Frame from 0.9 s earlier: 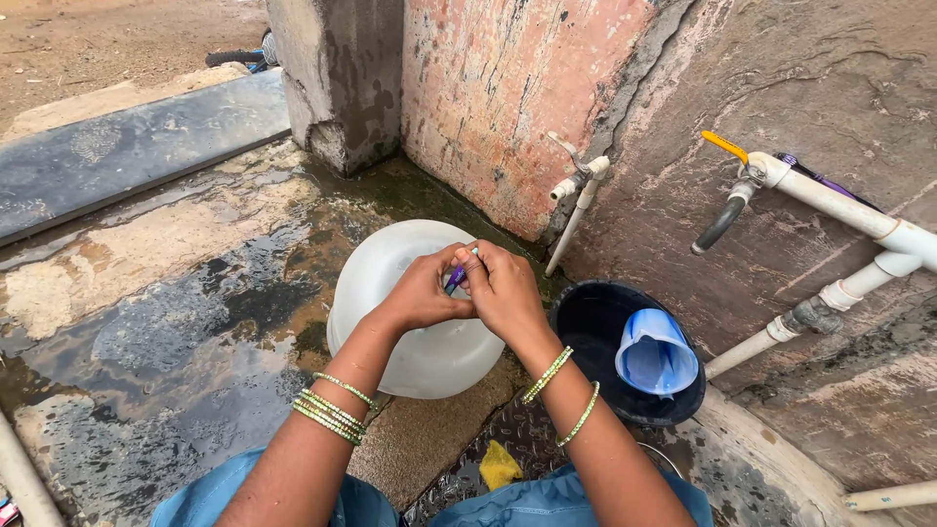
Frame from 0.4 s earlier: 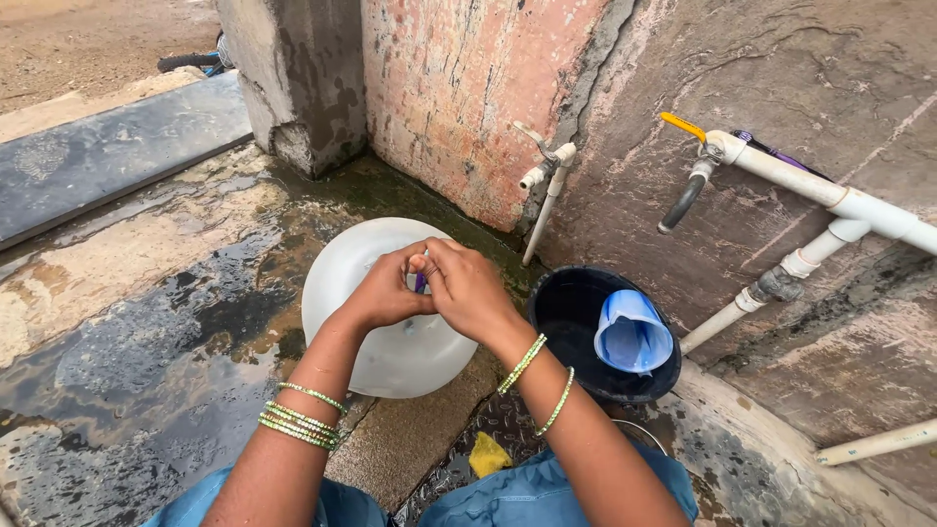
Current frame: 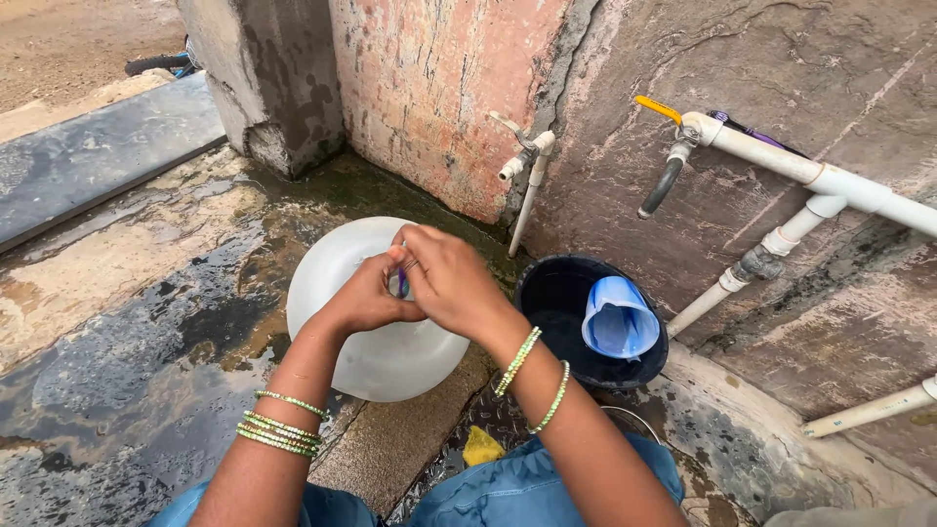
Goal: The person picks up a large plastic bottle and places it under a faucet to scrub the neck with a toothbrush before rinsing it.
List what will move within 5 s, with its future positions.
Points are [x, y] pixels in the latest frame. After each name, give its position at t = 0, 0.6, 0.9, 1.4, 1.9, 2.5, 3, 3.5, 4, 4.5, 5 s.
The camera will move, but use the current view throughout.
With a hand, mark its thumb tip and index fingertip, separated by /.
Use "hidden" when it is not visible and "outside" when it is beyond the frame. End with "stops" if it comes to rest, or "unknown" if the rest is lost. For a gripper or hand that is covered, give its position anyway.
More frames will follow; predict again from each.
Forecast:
purple and teal toothbrush: [403, 278] [409, 264] [417, 252] [433, 231] [422, 250] [418, 264] [436, 244] [427, 250] [408, 260] [432, 235] [437, 236]
left hand: [429, 312]/[430, 266] [423, 290]/[405, 243] [420, 287]/[405, 223] [434, 287]/[418, 252] [433, 300]/[421, 264] [428, 311]/[413, 244] [447, 304]/[424, 257] [438, 303]/[418, 258] [423, 277]/[404, 232] [449, 275]/[425, 247] [450, 275]/[428, 247]
right hand: [399, 244]/[407, 250] [406, 240]/[415, 246] [422, 226]/[421, 239] [445, 184]/[443, 209] [429, 208]/[433, 225] [416, 250]/[426, 251] [444, 208]/[444, 220] [431, 216]/[436, 228] [406, 247]/[413, 248] [443, 202]/[440, 212] [442, 202]/[444, 212]

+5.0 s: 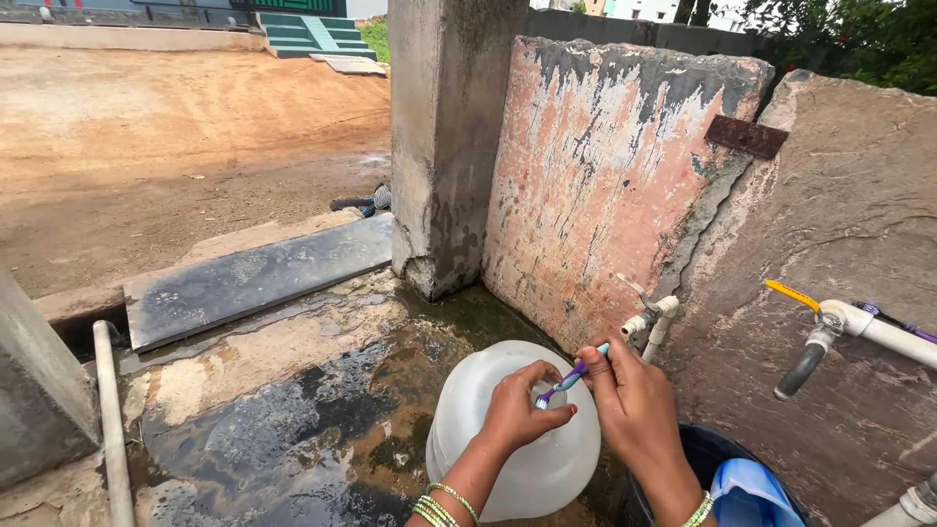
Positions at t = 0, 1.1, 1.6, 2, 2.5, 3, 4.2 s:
purple and teal toothbrush: [572, 375] [546, 387] [548, 388] [548, 386] [547, 392] [547, 388] [561, 386]
left hand: [572, 413]/[554, 383] [552, 424]/[556, 351] [568, 431]/[565, 395] [567, 430]/[560, 401] [566, 423]/[563, 378] [558, 412]/[533, 355] [566, 437]/[556, 395]
right hand: [582, 348]/[580, 356] [548, 368]/[551, 373] [562, 353]/[564, 366] [555, 359]/[559, 367] [551, 365]/[556, 371] [554, 361]/[555, 370] [566, 362]/[566, 372]

